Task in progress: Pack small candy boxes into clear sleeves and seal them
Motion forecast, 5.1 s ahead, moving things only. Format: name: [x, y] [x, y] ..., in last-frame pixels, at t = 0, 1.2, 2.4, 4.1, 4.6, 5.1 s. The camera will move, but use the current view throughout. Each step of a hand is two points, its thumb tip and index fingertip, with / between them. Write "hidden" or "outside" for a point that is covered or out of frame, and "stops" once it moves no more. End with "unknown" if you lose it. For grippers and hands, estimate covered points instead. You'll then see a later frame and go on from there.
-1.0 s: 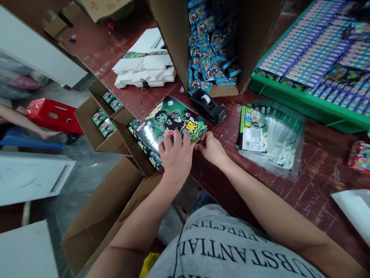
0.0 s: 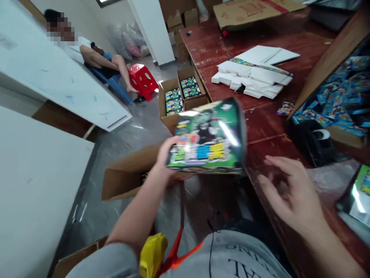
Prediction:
folding display carton with white interior: [263, 57] [263, 57] [285, 70] [285, 206] [259, 196] [270, 212]
left hand: [180, 138]/[191, 141] [203, 109]/[201, 110] unknown
right hand: [263, 178]/[266, 157] [226, 166]/[233, 151] outside outside outside outside

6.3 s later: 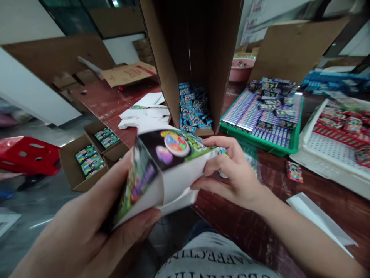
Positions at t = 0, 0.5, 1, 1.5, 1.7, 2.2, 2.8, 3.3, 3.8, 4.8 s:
folding display carton with white interior: [168, 170] [147, 136] [149, 144] stops
clear sleeve with green printed card: hidden hidden hidden [233, 153] [233, 153] [247, 185] [261, 193] [270, 215] [250, 196] [239, 192]
left hand: [153, 209]/[133, 161] [167, 167]/[177, 156] [198, 126]/[194, 114] [203, 125]/[199, 106] [212, 115]/[202, 96] [279, 174]/[273, 145] [286, 193]/[281, 190] [293, 225]/[290, 209] [259, 182]/[254, 183] [277, 96]/[270, 82]
right hand: [196, 184]/[206, 174] [221, 202]/[210, 191] [233, 181]/[227, 146] [291, 182]/[290, 168] [249, 171]/[247, 159] [258, 202]/[249, 191] [292, 224]/[288, 190] [307, 214]/[299, 214] [272, 185]/[264, 191] [300, 129]/[301, 120]

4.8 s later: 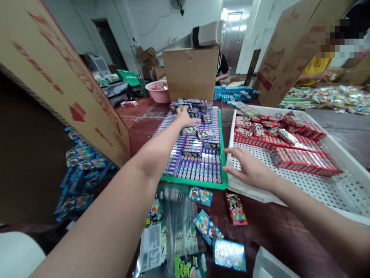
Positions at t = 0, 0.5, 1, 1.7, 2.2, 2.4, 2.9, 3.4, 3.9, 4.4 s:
clear sleeve with green printed card: [191, 267] [191, 267] [191, 267] [191, 267] [191, 267] [191, 267] [191, 267] [191, 267] outside outside
blue candy box: [230, 254] [230, 254] [230, 254] [230, 254] outside outside outside outside outside outside
purple candy box: hidden hidden [187, 110] hidden hidden hidden outside outside outside hidden
purple candy box: hidden hidden [189, 115] [215, 231] stops
right hand: [224, 167]/[222, 152] [194, 119]/[200, 111] unknown

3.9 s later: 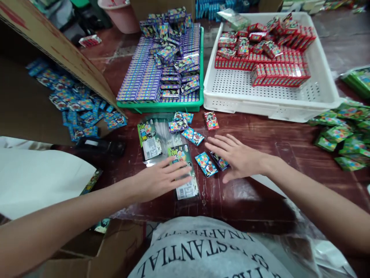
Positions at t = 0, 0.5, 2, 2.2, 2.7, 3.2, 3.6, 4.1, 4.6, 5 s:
clear sleeve with green printed card: [184, 171] [189, 188] [185, 177] [187, 173] [188, 171] [196, 169] [203, 171] [200, 168] stops
blue candy box: [206, 164] [204, 163] [208, 173] [210, 168] hidden hidden hidden hidden hidden hidden
purple candy box: [220, 160] hidden [229, 155] [228, 160] [218, 166] [227, 168] [231, 172] hidden hidden hidden
red candy box: [212, 120] [212, 120] [212, 120] [212, 120] [212, 120] [212, 120] [212, 120] [212, 119] [235, 152] [240, 162]
left hand: [170, 184]/[191, 180] [190, 202]/[198, 177] [198, 188]/[195, 161] [199, 185]/[197, 160] [200, 182]/[202, 157] [206, 181]/[207, 156] [211, 184]/[213, 158] [220, 128]/[215, 114] [241, 162]/[240, 140] [244, 172]/[247, 147]
right hand: [219, 182]/[204, 145] [204, 173]/[196, 153] [215, 187]/[204, 157] [228, 176]/[226, 147] [227, 175]/[216, 155] [232, 179]/[222, 159] [235, 181]/[226, 164] [293, 139]/[303, 122] [317, 144]/[320, 132] [303, 134]/[327, 120]

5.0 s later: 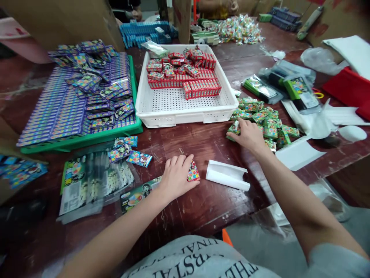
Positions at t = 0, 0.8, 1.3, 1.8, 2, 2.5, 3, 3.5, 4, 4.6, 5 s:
clear sleeve with green printed card: [147, 195] [147, 195] [147, 195] [147, 195] [154, 195] [162, 199] [169, 193] [167, 210] [157, 214] [157, 217] [161, 216]
red candy box: [193, 171] [190, 178] [193, 184] [194, 185] [192, 186] [187, 187] hidden hidden hidden hidden hidden
green candy box: hidden [218, 195] [210, 180] [204, 180] [205, 183] [194, 186] [187, 182] hidden hidden hidden hidden
green candy box: [234, 130] [233, 138] stops
left hand: [197, 180]/[193, 156] [196, 193]/[189, 165] [194, 196]/[192, 168] [194, 206]/[186, 168] [165, 214]/[164, 173] [165, 216]/[163, 184] [171, 211]/[166, 181] [165, 191]/[163, 175] [145, 185]/[146, 183] [148, 187]/[149, 187] [152, 183]/[154, 185]
right hand: [230, 133]/[240, 118] [209, 169]/[211, 174] [208, 190]/[202, 164] [205, 183]/[206, 167] [207, 206]/[191, 172] [193, 207]/[181, 180] [194, 199]/[183, 172] [179, 184]/[176, 178] [166, 186]/[163, 181] [158, 183]/[162, 184] [167, 190]/[169, 185]

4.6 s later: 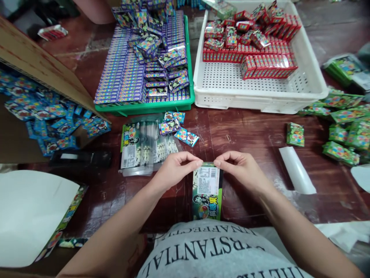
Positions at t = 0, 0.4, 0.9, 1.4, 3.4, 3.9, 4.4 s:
curled white label sheet: [297, 170] [297, 170] [297, 170] [256, 169] [232, 158] [231, 158] [234, 147]
left hand: [202, 164]/[202, 164] [207, 161]/[206, 163] [208, 163]/[206, 161] [255, 172]/[251, 144] unknown
right hand: [215, 162]/[215, 164] [225, 172]/[224, 167] [261, 171]/[268, 159] [277, 168]/[262, 171] [239, 139]/[244, 144] [236, 138]/[243, 143] [253, 126]/[242, 124]

